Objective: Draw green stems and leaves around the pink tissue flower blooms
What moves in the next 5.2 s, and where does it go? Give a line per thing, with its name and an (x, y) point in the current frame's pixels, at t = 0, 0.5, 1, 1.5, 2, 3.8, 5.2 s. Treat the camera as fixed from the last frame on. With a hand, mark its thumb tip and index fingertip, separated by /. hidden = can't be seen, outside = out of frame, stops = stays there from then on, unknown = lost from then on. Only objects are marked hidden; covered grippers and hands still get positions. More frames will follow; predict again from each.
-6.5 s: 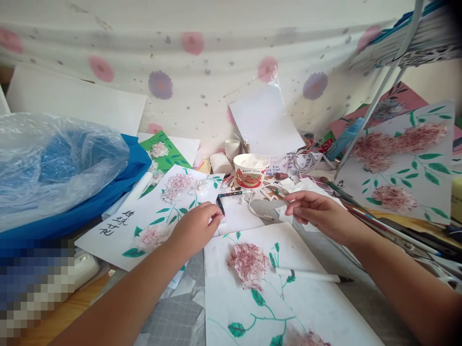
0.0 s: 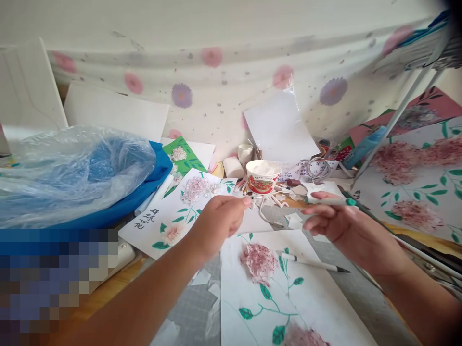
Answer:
white marker with green ends: (328, 202) (336, 232) (356, 237) (369, 236) (319, 264) (332, 237) (284, 287)
white sheet with pink tissue blooms and green stems: (283, 298) (283, 300) (284, 300) (282, 282) (281, 283) (292, 313) (275, 319)
left hand: (247, 210)/(231, 234) (228, 242)/(220, 241) (234, 235)/(225, 241) (230, 212)/(220, 224) (221, 204)/(220, 207) (241, 226)/(242, 225) (243, 233)/(240, 228)
right hand: (335, 210)/(317, 201) (348, 225)/(313, 227) (338, 233)/(330, 234) (333, 225)/(319, 222) (326, 261)/(305, 259) (325, 243)/(308, 236) (254, 308)/(261, 307)

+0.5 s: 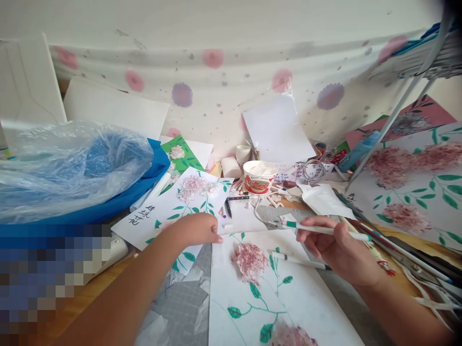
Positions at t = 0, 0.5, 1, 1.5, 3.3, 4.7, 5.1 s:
white marker with green ends: (325, 231) (343, 236) (356, 235) (310, 263) (323, 236) (273, 283) (271, 279)
white sheet with pink tissue blooms and green stems: (273, 298) (274, 298) (273, 280) (272, 281) (280, 309) (263, 315) (263, 315)
left hand: (222, 240)/(213, 238) (228, 233)/(218, 238) (224, 210)/(214, 221) (216, 202)/(215, 205) (235, 224)/(236, 224) (237, 232)/(235, 227) (238, 229)/(231, 223)
right hand: (336, 224)/(303, 225) (326, 232)/(319, 232) (323, 224)/(310, 221) (317, 260)/(296, 258) (316, 243)/(300, 235) (243, 303)/(250, 303) (240, 291)/(248, 294)

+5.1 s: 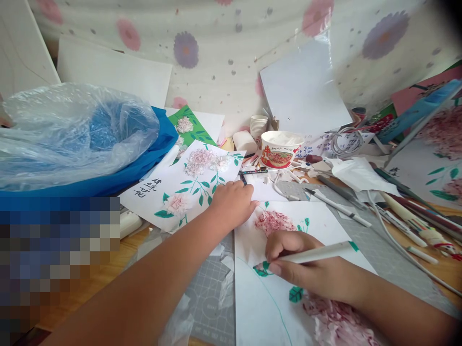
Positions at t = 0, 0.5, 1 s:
white marker with green ends: (309, 256) (306, 260) (306, 269)
left hand: (257, 203)/(248, 197) (256, 204)/(249, 204) (260, 216)/(250, 206)
right hand: (269, 267)/(279, 270) (268, 271)/(275, 272) (265, 276)/(272, 279)

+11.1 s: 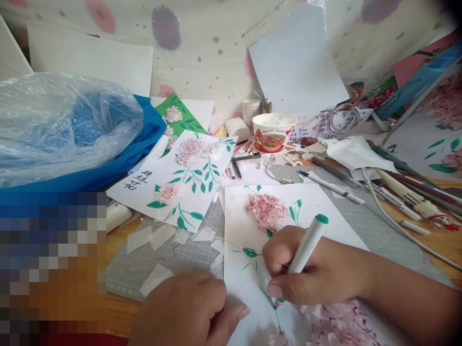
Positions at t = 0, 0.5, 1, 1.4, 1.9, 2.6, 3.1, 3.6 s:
white marker with green ends: (301, 257) (302, 253) (301, 247) (303, 231) (301, 234) (303, 232) (312, 265) (328, 287)
right hand: (270, 298)/(295, 290) (269, 289)/(300, 279) (270, 279)/(302, 273) (270, 260)/(297, 258) (268, 260)/(288, 261) (272, 268)/(280, 258) (292, 324)/(294, 310) outside

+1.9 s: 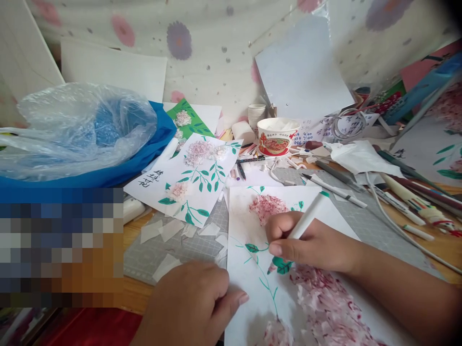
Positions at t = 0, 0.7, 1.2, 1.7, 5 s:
white marker with green ends: (299, 230) (301, 228) (308, 258) (320, 276) hidden
left hand: (236, 289)/(213, 312) (234, 289)/(210, 312) (241, 288)/(218, 306) (242, 279)/(221, 302) unknown
right hand: (267, 251)/(286, 254) (271, 259)/(279, 251) (288, 309)/(290, 297) outside/(312, 337) unknown

